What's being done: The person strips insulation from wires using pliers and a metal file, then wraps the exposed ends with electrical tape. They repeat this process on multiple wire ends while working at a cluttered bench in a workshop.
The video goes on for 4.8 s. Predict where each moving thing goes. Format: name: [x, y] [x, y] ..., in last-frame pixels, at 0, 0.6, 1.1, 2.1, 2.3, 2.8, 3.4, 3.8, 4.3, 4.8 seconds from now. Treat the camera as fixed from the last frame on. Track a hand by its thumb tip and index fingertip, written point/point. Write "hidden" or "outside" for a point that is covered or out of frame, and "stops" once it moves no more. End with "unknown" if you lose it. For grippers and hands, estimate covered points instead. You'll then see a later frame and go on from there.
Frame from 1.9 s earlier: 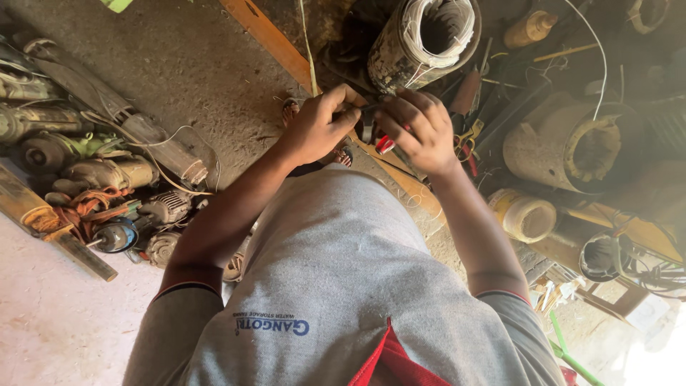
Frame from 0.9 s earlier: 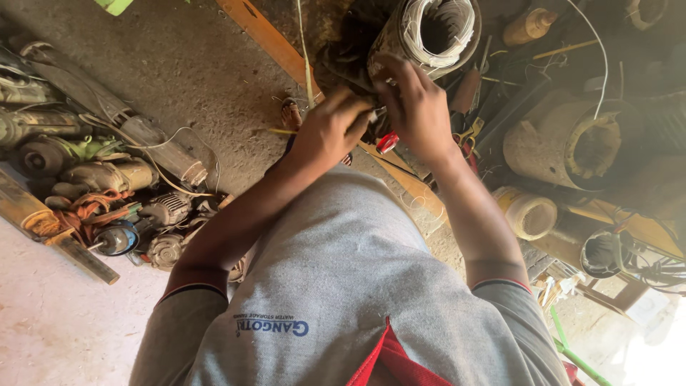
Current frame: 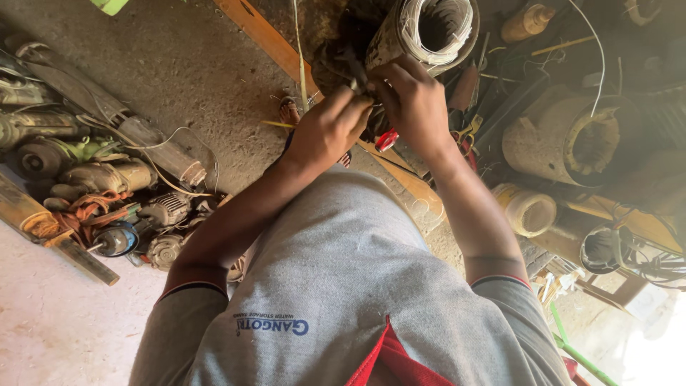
strip of grey insulating tape: [358, 75] [371, 86] [378, 135] [376, 140] [378, 125] [380, 124] [371, 89] [383, 132] [378, 87] [377, 131]
left hand: [368, 114]/[366, 100] [362, 121]/[363, 109] [368, 119]/[372, 117] [365, 121]/[371, 118] [365, 115]/[364, 104] [373, 118]/[370, 109] [371, 118]/[369, 106] [372, 119]/[377, 118] [376, 118]/[375, 96] [367, 113]/[372, 112]
right hand: [379, 87]/[376, 74] [381, 93]/[378, 86] [385, 115]/[380, 100] [384, 121]/[376, 116] [379, 112]/[380, 105] [390, 100]/[387, 82] [377, 82]/[378, 73] [386, 119]/[388, 104] [378, 77]/[378, 69] [383, 124]/[378, 122]

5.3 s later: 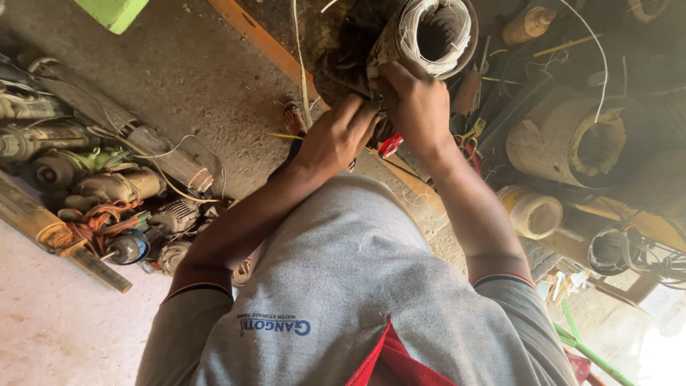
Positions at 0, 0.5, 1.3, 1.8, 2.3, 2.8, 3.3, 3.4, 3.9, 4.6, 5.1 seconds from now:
strip of grey insulating tape: [374, 84] [380, 136] [374, 133] [367, 83] [392, 95] [386, 134] [375, 78] [372, 78] [372, 131] [385, 131] [375, 74]
right hand: [380, 80]/[382, 69] [387, 119]/[381, 113] [378, 132]/[380, 123] [383, 81]/[381, 70] [401, 98]/[393, 90] [397, 111]/[393, 91] [389, 85]/[386, 78] [383, 79]/[383, 72] [385, 126]/[383, 118] [396, 101]/[393, 81] [392, 80]/[384, 74]

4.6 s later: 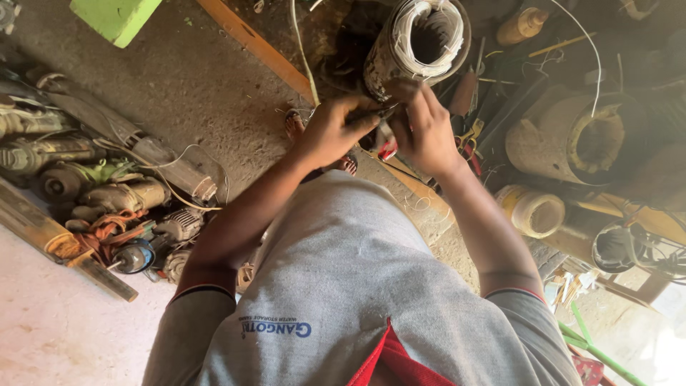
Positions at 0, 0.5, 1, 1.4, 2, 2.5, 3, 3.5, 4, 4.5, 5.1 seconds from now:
strip of grey insulating tape: [383, 134] [372, 79] [388, 143] [381, 111] [383, 93] [384, 87] [374, 131] [366, 82] [370, 118] hidden hidden
left hand: [375, 123]/[376, 116] [372, 125]/[373, 112] [380, 127]/[380, 126] [368, 123]/[373, 108] [369, 124]/[383, 108] [373, 121]/[375, 105] [370, 114]/[372, 118] [368, 114]/[365, 98] [361, 112]/[367, 109] [369, 110]/[376, 107] [370, 117]/[373, 112]
right hand: [393, 104]/[389, 85] [388, 85]/[381, 79] [395, 121]/[390, 106] [386, 99]/[381, 90] [389, 89]/[385, 77] [396, 56]/[398, 44] [384, 122]/[381, 114] [373, 69]/[374, 59] [387, 115]/[393, 107] [378, 157]/[379, 149] [389, 134]/[383, 128]

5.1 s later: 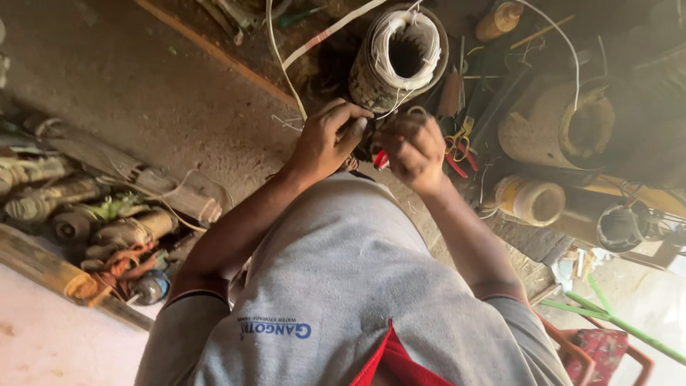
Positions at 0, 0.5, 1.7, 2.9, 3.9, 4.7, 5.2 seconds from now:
spliced motor lead wire: [377, 118] [364, 111] [366, 108] [368, 112] [366, 109] stops
left hand: [362, 123]/[364, 117] [358, 125]/[355, 114] [363, 118]/[368, 115] [362, 123]/[362, 111] [363, 119]/[356, 100] [359, 116]/[361, 112] [362, 118]/[358, 107]
right hand: [382, 136]/[375, 131] [369, 98]/[358, 90] [378, 127]/[374, 113] [367, 97]/[362, 90] [375, 95]/[363, 85] [384, 112]/[375, 107] [378, 101]/[371, 92]

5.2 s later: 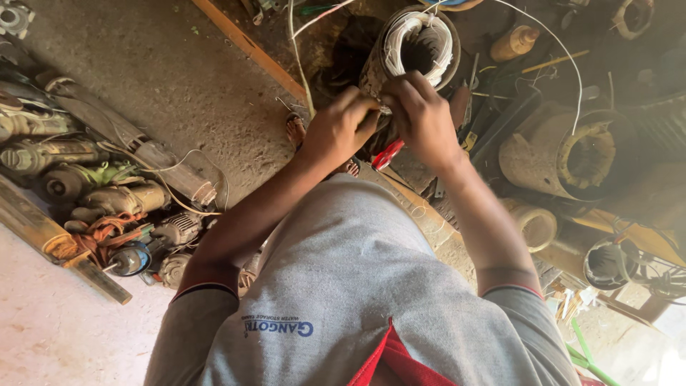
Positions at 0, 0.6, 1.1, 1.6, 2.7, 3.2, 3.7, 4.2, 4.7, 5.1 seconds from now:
spliced motor lead wire: [384, 108] [382, 112] [385, 109] [386, 112] [351, 123] [355, 122] [354, 116] [365, 118] [370, 119] [375, 114]
roll of black electrical tape: hidden hidden hidden [426, 120] [412, 120] [349, 138] [348, 133] [352, 113] [356, 133] [356, 100]
left hand: [373, 120]/[370, 108] [369, 120]/[368, 111] [372, 120]/[372, 106] [377, 111]/[376, 117] [334, 143]/[329, 136] [332, 135]/[323, 127] [336, 124]/[339, 117] [350, 121]/[340, 125] [349, 122]/[343, 117] [357, 119]/[352, 127]
right hand: [392, 105]/[387, 94] [396, 109]/[386, 98] [397, 105]/[397, 96] [383, 120]/[383, 122] [411, 128]/[416, 116] [359, 140]/[359, 138] [360, 145]/[354, 145] [367, 128]/[383, 98] [370, 137]/[385, 110] [378, 130]/[391, 114]

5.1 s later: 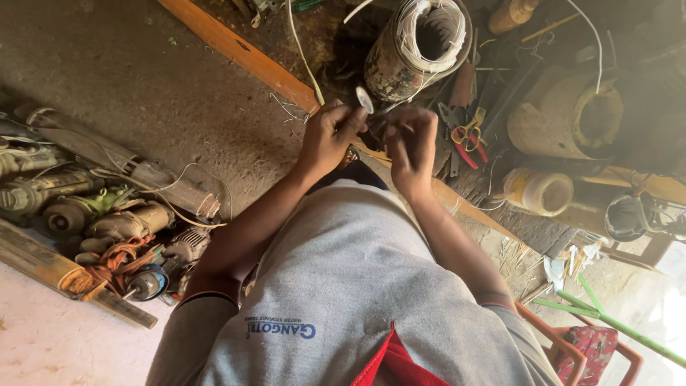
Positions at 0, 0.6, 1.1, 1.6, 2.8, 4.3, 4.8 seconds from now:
spliced motor lead wire: [384, 112] [371, 122] [383, 120] [378, 114] [353, 113] [372, 103] [369, 109]
roll of black electrical tape: [363, 101] [369, 104] [373, 135] [358, 112] [344, 98] [363, 102] [364, 93]
left hand: [367, 120]/[362, 128] [370, 132]/[363, 136] [368, 123]/[361, 124] [358, 118]/[349, 132] [345, 123]/[337, 123] [358, 105]/[346, 118] [358, 117]/[350, 115]
right hand: [391, 128]/[402, 110] [391, 120]/[399, 108] [391, 130]/[402, 122] [370, 135]/[379, 130] [370, 107]/[375, 96] [377, 121]/[386, 113] [391, 99]/[394, 89]

